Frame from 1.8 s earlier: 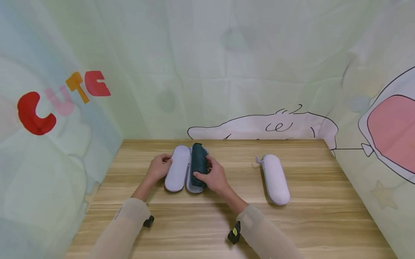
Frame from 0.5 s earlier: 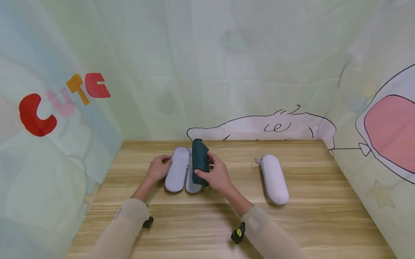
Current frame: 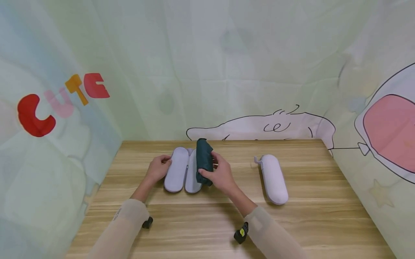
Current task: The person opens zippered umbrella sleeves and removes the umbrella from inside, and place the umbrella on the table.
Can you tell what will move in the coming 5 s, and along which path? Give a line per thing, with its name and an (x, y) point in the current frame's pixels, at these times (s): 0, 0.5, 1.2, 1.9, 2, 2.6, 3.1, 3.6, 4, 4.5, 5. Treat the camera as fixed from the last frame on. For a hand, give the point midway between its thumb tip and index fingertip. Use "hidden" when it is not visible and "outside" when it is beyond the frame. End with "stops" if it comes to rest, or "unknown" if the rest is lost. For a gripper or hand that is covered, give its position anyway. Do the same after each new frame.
dark green folded umbrella: (204, 162) (209, 160) (214, 163) (214, 168) stops
left hand: (164, 158) (164, 157) (161, 157) (162, 157) (161, 157) (162, 158) (162, 157) (166, 154) (177, 155) (185, 157) (195, 157)
right hand: (198, 160) (203, 158) (207, 161) (207, 166) (207, 167) (207, 168) (206, 169) (208, 168) (214, 170) (221, 169) (227, 169)

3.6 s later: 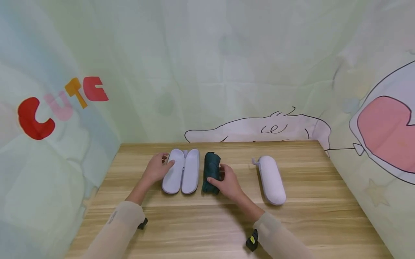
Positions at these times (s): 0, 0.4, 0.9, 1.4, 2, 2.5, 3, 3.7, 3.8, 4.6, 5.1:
left hand: (164, 156) (176, 156) (184, 159) (194, 159) (202, 160) (202, 159) (210, 160) (231, 170) (234, 171) (250, 174) (260, 179)
right hand: (207, 170) (212, 171) (220, 171) (226, 170) (236, 166) (249, 161) (260, 159) (267, 160) (267, 160) (268, 162) (267, 165)

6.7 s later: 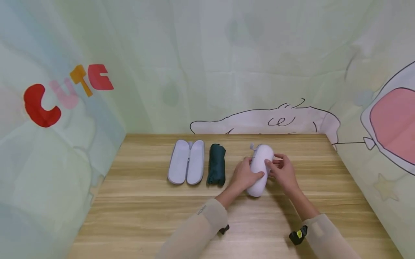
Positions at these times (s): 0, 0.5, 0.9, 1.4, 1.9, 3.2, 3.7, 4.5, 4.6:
left hand: (250, 164) (252, 164) (254, 166) (254, 172) stops
right hand: (261, 156) (266, 153) (273, 152) (273, 161) (274, 165) stops

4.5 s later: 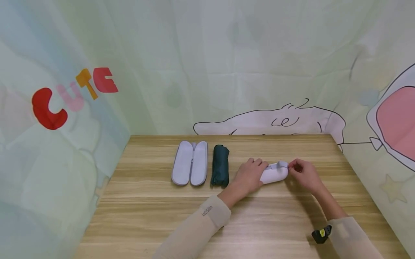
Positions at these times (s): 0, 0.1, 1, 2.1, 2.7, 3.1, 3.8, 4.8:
pale pink zippered umbrella case: (265, 174) (265, 174) (262, 169) stops
left hand: (257, 173) (257, 173) (254, 167) (252, 165) stops
right hand: (280, 167) (280, 168) (278, 168) (278, 173) (275, 176) (272, 177) (270, 177) (264, 178)

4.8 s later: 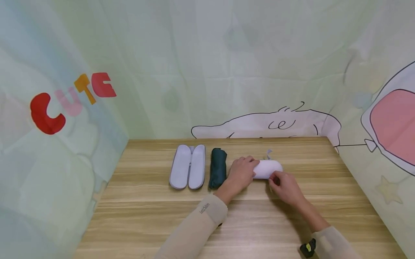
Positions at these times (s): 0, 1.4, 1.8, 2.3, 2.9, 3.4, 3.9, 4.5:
left hand: (249, 166) (250, 168) (253, 172) (256, 176) (258, 178) stops
right hand: (262, 180) (261, 179) (265, 176) (266, 170) (265, 169) (265, 171) (265, 173) (264, 175)

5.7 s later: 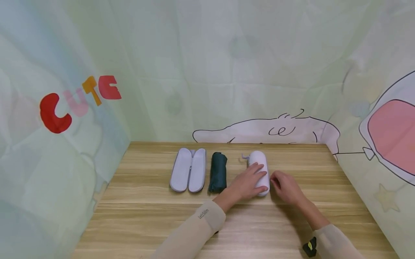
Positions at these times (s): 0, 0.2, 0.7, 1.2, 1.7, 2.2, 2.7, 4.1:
left hand: (258, 179) (258, 179) (259, 178) (259, 178) (260, 179) (259, 178) (258, 179) (250, 174)
right hand: (263, 180) (263, 181) (264, 182) (264, 184) (264, 186) (264, 187) (267, 185) (273, 180)

